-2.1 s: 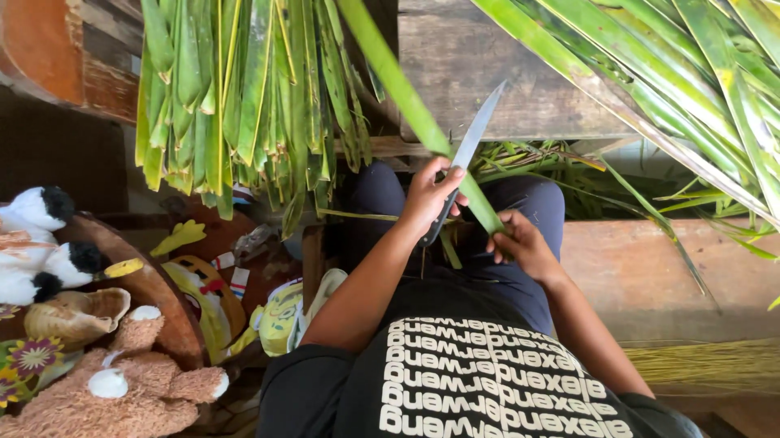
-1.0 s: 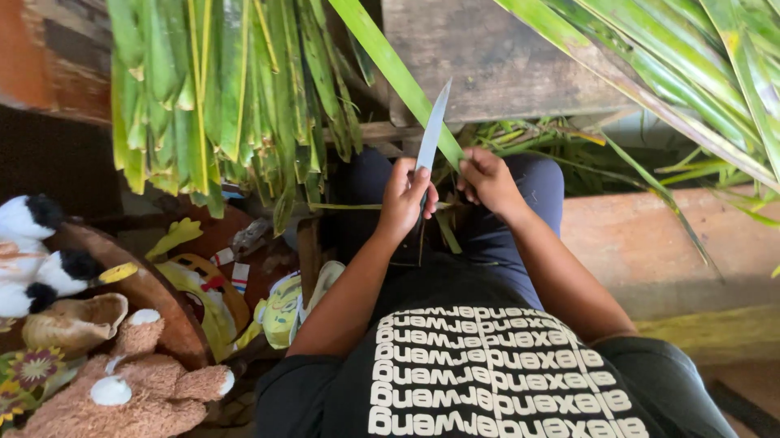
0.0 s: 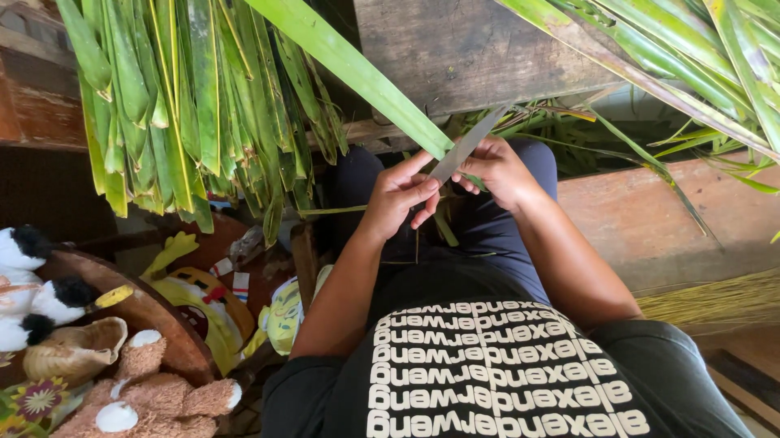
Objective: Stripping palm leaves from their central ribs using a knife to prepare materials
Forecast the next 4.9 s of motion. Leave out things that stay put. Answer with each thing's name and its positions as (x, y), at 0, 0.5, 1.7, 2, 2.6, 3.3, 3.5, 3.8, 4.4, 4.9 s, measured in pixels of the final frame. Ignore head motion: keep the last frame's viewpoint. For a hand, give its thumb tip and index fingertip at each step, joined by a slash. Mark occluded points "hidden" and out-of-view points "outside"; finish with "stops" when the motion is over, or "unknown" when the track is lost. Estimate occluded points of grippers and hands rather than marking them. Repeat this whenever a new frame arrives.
black-handled knife: (444, 169) (440, 163) (424, 150) (436, 161) (423, 142) (429, 149) (433, 148) (419, 140) (435, 151) (436, 159)
long green palm leaflet: (372, 88) (380, 90) (386, 99) (384, 88) (379, 94) (381, 97) (382, 96) (375, 100) (394, 106) (401, 110)
left hand: (435, 184)/(438, 143) (421, 184)/(432, 152) (419, 164)/(416, 140) (434, 173)/(430, 142) (422, 158)/(415, 130) (427, 165)/(419, 139) (431, 165)/(423, 138) (418, 155)/(411, 129) (434, 167)/(419, 138) (433, 168)/(430, 138)
right hand: (453, 161)/(449, 160) (450, 162)/(440, 162) (454, 168)/(450, 177) (454, 159)/(446, 166) (456, 164)/(447, 174) (442, 150)/(439, 159) (446, 152)/(441, 159) (456, 162)/(453, 171) (445, 150)/(439, 150) (453, 158)/(447, 158)

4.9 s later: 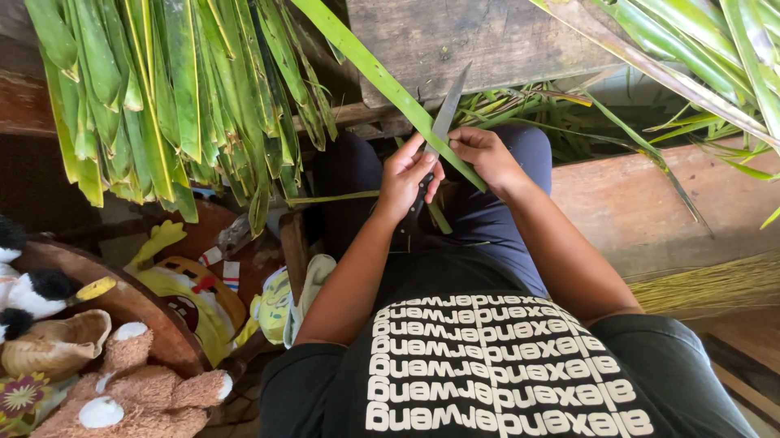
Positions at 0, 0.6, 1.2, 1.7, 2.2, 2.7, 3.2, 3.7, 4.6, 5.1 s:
black-handled knife: (433, 146) (433, 137) (430, 144) (419, 133) (433, 142) (422, 132) (440, 139) (428, 130) (431, 133) (436, 136)
long green palm leaflet: (396, 94) (393, 93) (395, 100) (397, 107) (410, 109) (404, 110) (418, 113) (414, 113) stops
left hand: (430, 155)/(427, 123) (429, 153)/(425, 125) (426, 153)/(419, 123) (419, 146)/(411, 118) (433, 152)/(427, 124) (423, 144)/(416, 117) (439, 152)/(435, 126) (428, 142)/(422, 117) (432, 145)/(426, 119) (437, 149)/(430, 122)
right hand: (451, 144)/(444, 144) (446, 148)/(439, 147) (441, 145)/(438, 145) (460, 156)/(454, 157) (443, 141)/(440, 141) (463, 154)/(458, 156) (452, 143)/(450, 142) (476, 161)/(473, 160) (463, 152)/(460, 150) (466, 150)/(461, 148)

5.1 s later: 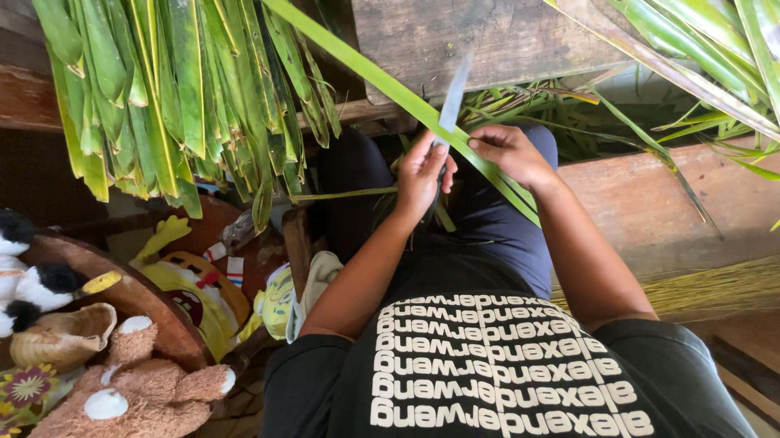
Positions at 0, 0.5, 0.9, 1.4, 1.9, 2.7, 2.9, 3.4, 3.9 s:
black-handled knife: (442, 134) (441, 134) (420, 123) (441, 129) (427, 125) (427, 124) (418, 121) (430, 125) (407, 120)
long green palm leaflet: (417, 108) (420, 110) (417, 113) (448, 139) (452, 133) (450, 141) (455, 145) (454, 155) (443, 137)
left hand: (443, 147)/(437, 120) (440, 146)/(435, 119) (422, 134)/(414, 107) (439, 145)/(433, 118) (428, 136)/(419, 108) (426, 141)/(417, 114) (419, 137)/(410, 108) (428, 143)/(419, 113) (408, 134)/(391, 102)
right hand: (472, 149)/(467, 146) (471, 151)/(468, 149) (495, 159)/(490, 160) (456, 133)/(453, 132) (484, 152)/(481, 152) (462, 150)/(459, 148) (475, 156)/(471, 154) (438, 133)/(436, 134) (445, 142)/(440, 131)

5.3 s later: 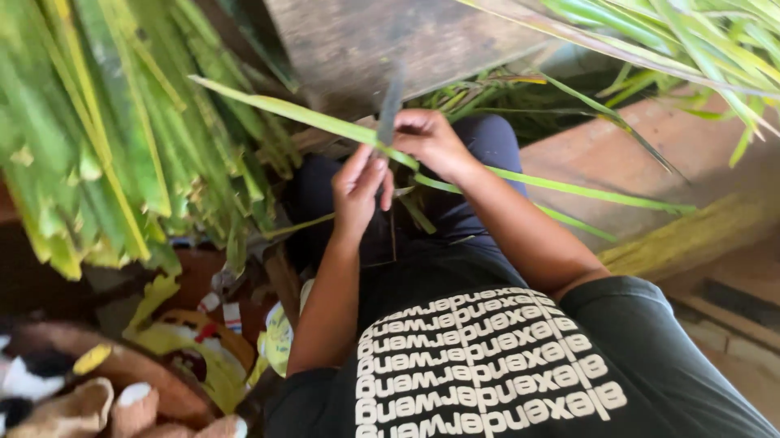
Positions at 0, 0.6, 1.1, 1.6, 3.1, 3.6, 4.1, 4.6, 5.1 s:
black-handled knife: (384, 140) (411, 156) (371, 138) (340, 177) (349, 133) (365, 139) (376, 148) (413, 159) (406, 156)
long green palm leaflet: (412, 163) (435, 173) (432, 173) (413, 152) (436, 148) (425, 149) (410, 143) (402, 129) (399, 133)
left hand: (379, 164)/(371, 129) (403, 171)/(407, 142) (368, 154)/(364, 124) (322, 211)/(329, 157) (352, 143)/(336, 95) (366, 151)/(356, 111) (378, 157)/(370, 118) (410, 174)/(402, 129) (403, 170)/(397, 131)
right hand: (387, 142)/(384, 135) (424, 149)/(415, 139) (424, 143)/(417, 140) (408, 155)/(405, 153) (432, 152)/(427, 154) (431, 155)/(431, 161) (424, 154)/(423, 161) (422, 138)/(420, 144) (411, 142)/(414, 141)

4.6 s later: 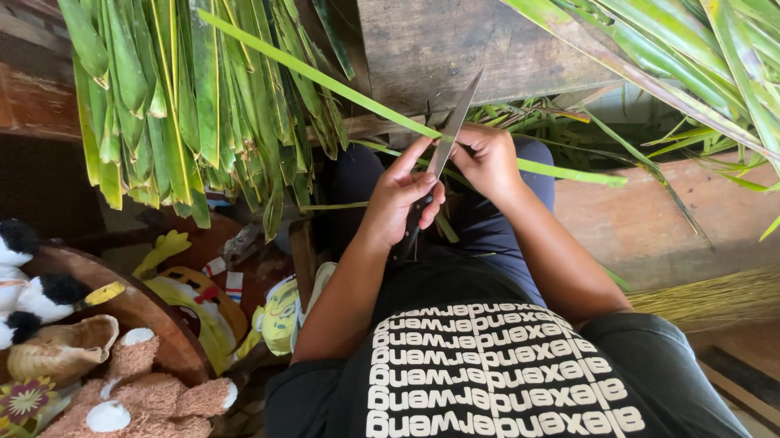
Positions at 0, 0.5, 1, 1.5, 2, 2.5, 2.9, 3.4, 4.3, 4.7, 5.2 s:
black-handled knife: (438, 163) (430, 159) (427, 159) (423, 154) (409, 146) (398, 134) (395, 133) (387, 129) (375, 128) (374, 122) (358, 111)
long green palm leaflet: (429, 133) (426, 137) (425, 139) (428, 144) (434, 151) (432, 170) (420, 161) (410, 157) (406, 160) (400, 157) (408, 152)
left hand: (433, 178)/(429, 132) (426, 174)/(423, 134) (427, 170)/(425, 127) (420, 163)/(417, 133) (410, 155)/(403, 121) (398, 148)/(390, 113) (396, 146)/(385, 112) (386, 148)/(376, 113) (375, 143)/(363, 110) (373, 146)/(360, 110) (360, 131)/(346, 93)
right hand: (449, 143)/(446, 148) (439, 145)/(440, 146) (436, 143)/(445, 150) (436, 150)/(439, 154) (428, 153)/(424, 144) (439, 159)/(431, 155) (429, 163)/(419, 148) (425, 161)/(418, 155) (409, 149)/(406, 149) (399, 139)/(393, 139) (412, 144)/(408, 144)

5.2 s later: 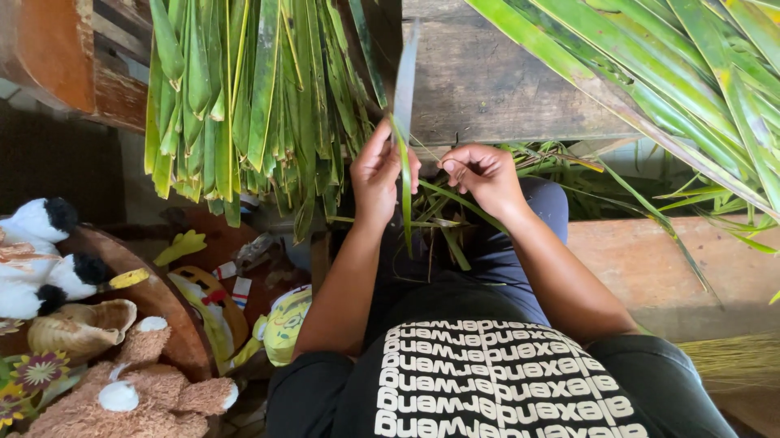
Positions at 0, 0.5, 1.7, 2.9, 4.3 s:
black-handled knife: (401, 128) (450, 163) (384, 127) (430, 157) (449, 172)
long green palm leaflet: (441, 170) (474, 173) (456, 173) (450, 157) (460, 148)
left hand: (400, 146)/(392, 110) (445, 177)/(432, 127) (387, 142)/(370, 105) (434, 167)/(437, 132) (447, 176)/(448, 144)
right hand: (444, 163)/(441, 163) (464, 153)/(459, 154) (468, 191)/(464, 193) (468, 178)/(467, 187) (465, 154)/(466, 155)

